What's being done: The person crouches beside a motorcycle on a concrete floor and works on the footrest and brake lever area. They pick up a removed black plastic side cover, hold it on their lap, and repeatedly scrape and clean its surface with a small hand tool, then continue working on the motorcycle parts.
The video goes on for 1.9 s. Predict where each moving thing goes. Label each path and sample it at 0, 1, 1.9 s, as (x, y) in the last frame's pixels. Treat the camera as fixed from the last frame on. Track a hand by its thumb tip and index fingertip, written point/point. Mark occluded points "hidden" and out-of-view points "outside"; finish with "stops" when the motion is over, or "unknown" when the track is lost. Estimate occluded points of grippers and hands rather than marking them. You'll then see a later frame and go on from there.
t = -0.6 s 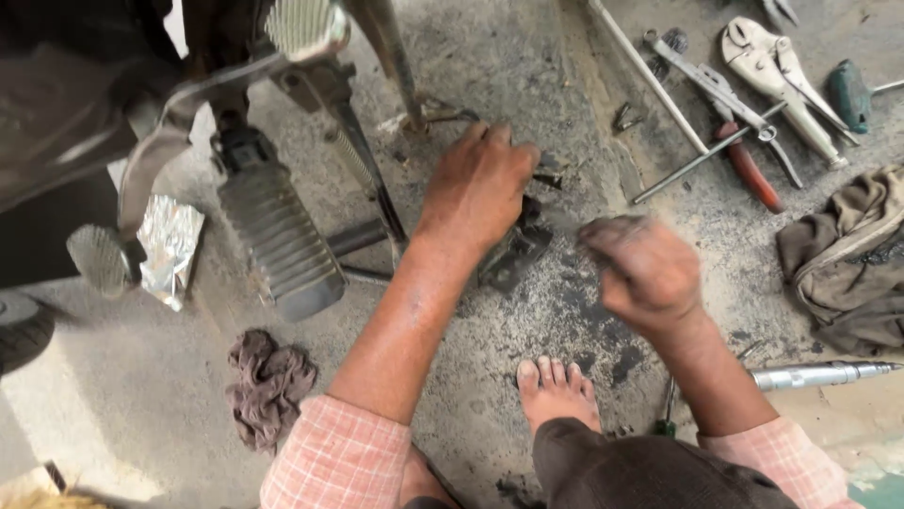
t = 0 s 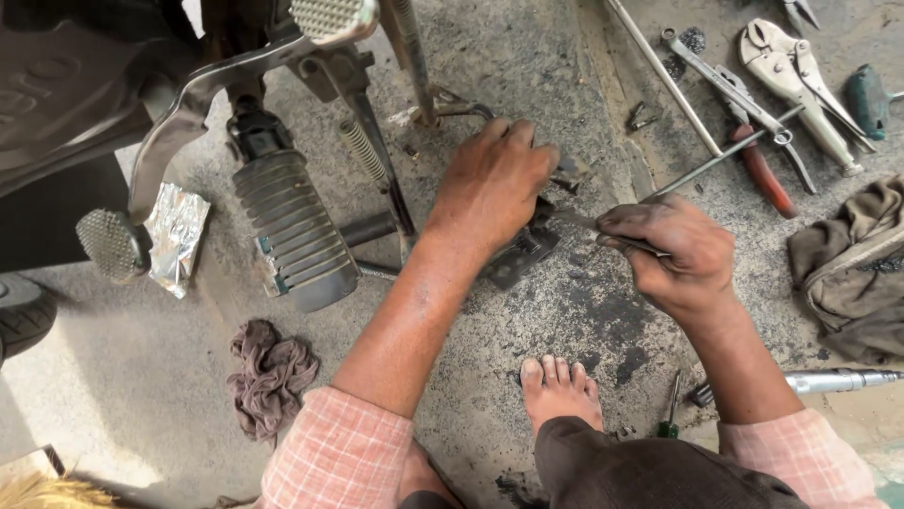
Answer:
left hand: (527, 174)/(537, 165) (494, 190)/(530, 170) (481, 199)/(524, 172)

